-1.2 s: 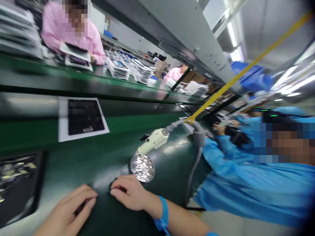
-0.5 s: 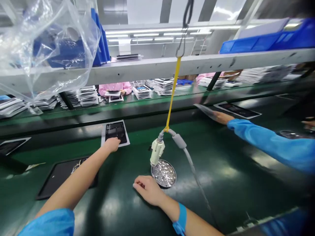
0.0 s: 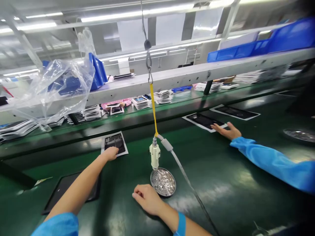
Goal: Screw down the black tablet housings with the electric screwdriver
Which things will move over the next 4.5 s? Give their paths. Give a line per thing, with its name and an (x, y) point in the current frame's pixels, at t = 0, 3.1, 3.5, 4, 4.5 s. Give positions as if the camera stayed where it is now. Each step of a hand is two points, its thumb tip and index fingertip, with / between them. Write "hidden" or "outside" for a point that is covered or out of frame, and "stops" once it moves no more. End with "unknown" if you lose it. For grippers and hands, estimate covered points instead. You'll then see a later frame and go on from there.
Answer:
black tablet housing on white sheet: (114, 144) (147, 225) (140, 229) (139, 221) (141, 231)
left hand: (114, 155)/(117, 155) (113, 190)/(115, 191) (118, 189)/(121, 190) (117, 194)/(120, 194) (118, 185)/(119, 189)
right hand: (134, 195)/(134, 198) (163, 213)/(163, 218) (162, 213)/(164, 222) (161, 211)/(163, 220) (155, 173)/(163, 162)

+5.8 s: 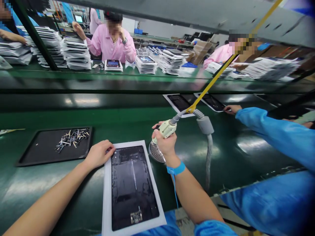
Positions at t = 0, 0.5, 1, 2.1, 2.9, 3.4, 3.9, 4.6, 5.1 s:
pale green electric screwdriver: (166, 130) (165, 130) (132, 140) (102, 143) (104, 141) (105, 140) (104, 141) stops
left hand: (114, 148)/(112, 152) (114, 148)/(113, 151) (116, 149)/(115, 152) (115, 146)/(117, 149) (110, 156)/(113, 158) (117, 165)/(117, 157) (115, 163)/(114, 158) stops
right hand: (154, 130)/(159, 125) (156, 130)/(161, 125) (131, 139)/(136, 131) (109, 141)/(114, 133) (110, 140)/(114, 133) (109, 140)/(113, 133) (110, 140)/(115, 133) (110, 141)/(114, 134) (106, 144)/(111, 136)

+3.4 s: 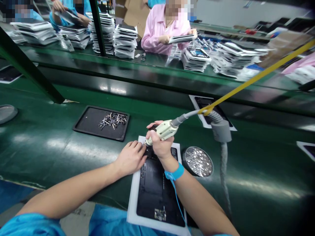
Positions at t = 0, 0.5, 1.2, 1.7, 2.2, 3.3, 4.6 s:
black tablet housing on white sheet: (158, 183) (158, 183) (158, 183) (158, 183) (161, 180) (168, 151) (173, 148)
pale green electric screwdriver: (163, 131) (165, 132) (163, 132) (162, 133) (226, 137) (223, 143) (205, 163)
left hand: (146, 156)/(146, 149) (144, 154)/(144, 149) (144, 154)/(143, 149) (144, 153)/(143, 149) (152, 146)/(151, 139) (164, 125)/(164, 125) (165, 124)/(162, 124)
right hand: (150, 131)/(156, 126) (152, 132)/(158, 126) (151, 132)/(157, 126) (147, 134)/(153, 128) (204, 132)/(214, 125) (204, 138)/(211, 133) (187, 163)/(191, 151)

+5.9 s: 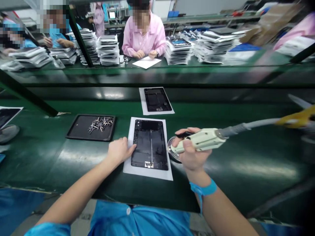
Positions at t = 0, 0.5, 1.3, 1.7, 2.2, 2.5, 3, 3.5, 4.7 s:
black tablet housing on white sheet: (149, 144) (147, 133) (114, 95) stops
black tablet housing on white sheet: (157, 100) (157, 100) (150, 97) (146, 97) (147, 128) (149, 172) (150, 176) stops
pale green electric screwdriver: (201, 140) (196, 136) (192, 133) (189, 134) (201, 131) (200, 131) (199, 131) (199, 129) (205, 132)
left hand: (134, 144)/(127, 144) (122, 127)/(123, 127) (142, 112)/(142, 109) (144, 111)/(148, 111) (140, 150)/(143, 151) (145, 209)/(144, 208) (147, 167)/(146, 166) (144, 134)/(144, 134) (145, 135)/(145, 136)
right hand: (181, 139)/(187, 132) (180, 133)/(185, 128) (176, 132)/(180, 126) (175, 133)/(179, 127) (184, 130)/(189, 124) (184, 130)/(189, 125) (183, 131)/(189, 125) (182, 128)/(187, 123) (185, 129)/(193, 124)

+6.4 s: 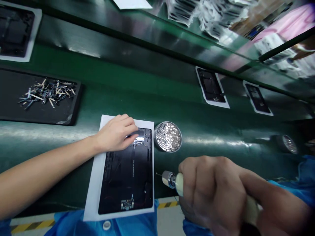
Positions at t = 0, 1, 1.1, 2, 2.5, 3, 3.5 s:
pale green electric screwdriver: (224, 200) (203, 145) (210, 143) (213, 140) (214, 141) (216, 141) (217, 140)
left hand: (138, 137)/(136, 136) (146, 152)/(143, 147) (146, 150)/(142, 146) (136, 184)/(131, 178) (135, 184)/(133, 179) (134, 169)/(132, 172) (132, 162)/(131, 168)
right hand: outside (199, 145)/(189, 129) (198, 143)/(190, 127) (200, 144)/(193, 128) (201, 145)/(196, 129) stops

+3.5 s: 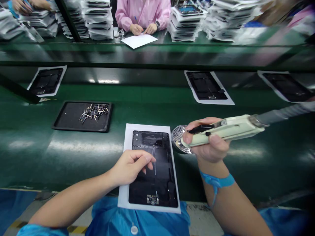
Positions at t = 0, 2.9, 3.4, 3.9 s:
pale green electric screwdriver: (224, 131) hidden hidden (215, 131)
left hand: (154, 156)/(154, 165) (150, 149)/(145, 152) (92, 223)/(85, 233) unknown

